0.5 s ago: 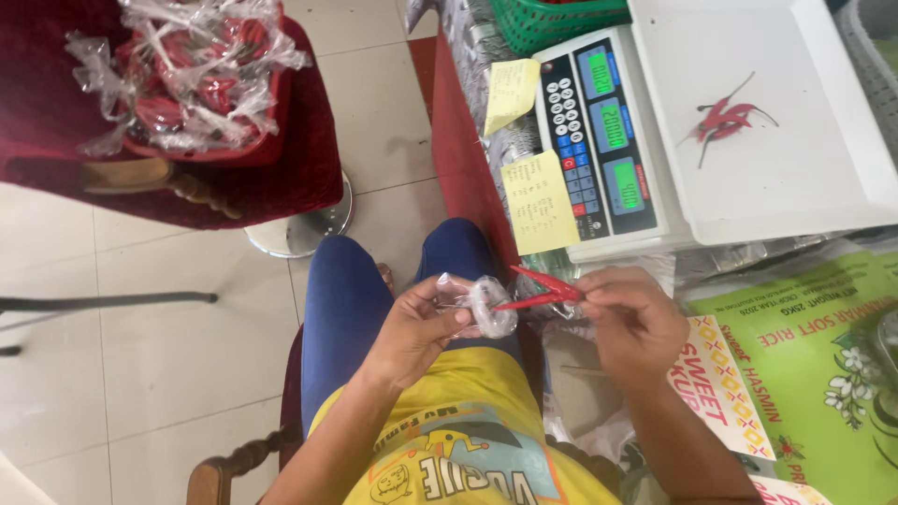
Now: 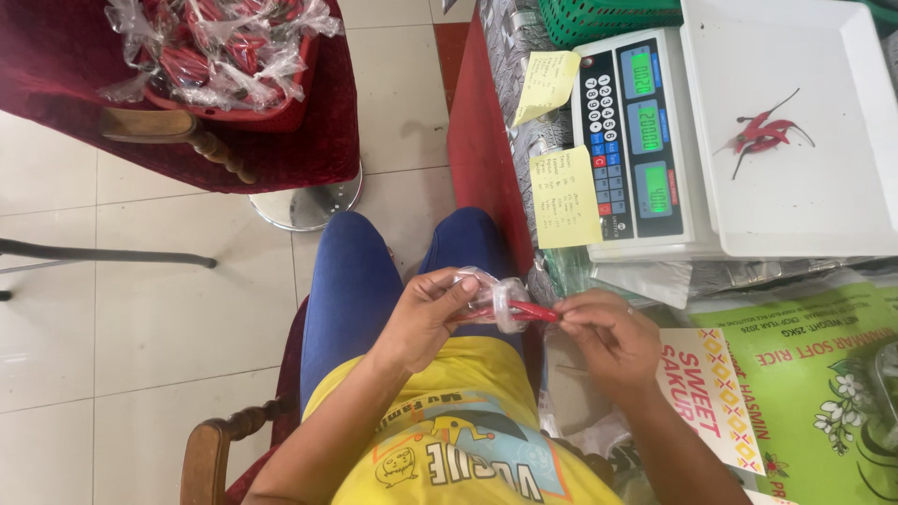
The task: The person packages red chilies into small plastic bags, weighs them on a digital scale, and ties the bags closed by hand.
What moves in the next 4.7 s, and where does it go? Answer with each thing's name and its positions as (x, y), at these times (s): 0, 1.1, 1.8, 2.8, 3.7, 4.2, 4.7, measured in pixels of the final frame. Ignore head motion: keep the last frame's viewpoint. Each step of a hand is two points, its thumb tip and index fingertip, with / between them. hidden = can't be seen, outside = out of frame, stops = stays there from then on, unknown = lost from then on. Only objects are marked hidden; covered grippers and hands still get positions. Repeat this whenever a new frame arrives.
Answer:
small clear plastic bag: (491, 302) (501, 308) (484, 274) (483, 298) (496, 308) (495, 290) (480, 275)
pair of red chilies: (514, 310) (490, 307) (471, 279) (472, 301) (484, 305) (480, 291) (461, 282)
red chili: (749, 130) (749, 130) (755, 125) (547, 309) hidden hidden hidden
red chili: (775, 128) (775, 128) (775, 128) (775, 128) (775, 128) (775, 128) (535, 264)
left hand: (470, 282)/(488, 285) (474, 284)/(503, 281) (449, 259)/(470, 258) (464, 284)/(479, 274) (473, 284)/(483, 287) (467, 274)/(474, 267) (451, 275)/(453, 264)
right hand: (566, 321)/(572, 318) (519, 323)/(526, 315) (747, 130)/(757, 108) (582, 317)/(585, 305) (649, 247)/(647, 232) (820, 113)/(822, 107) (563, 298)/(566, 294)

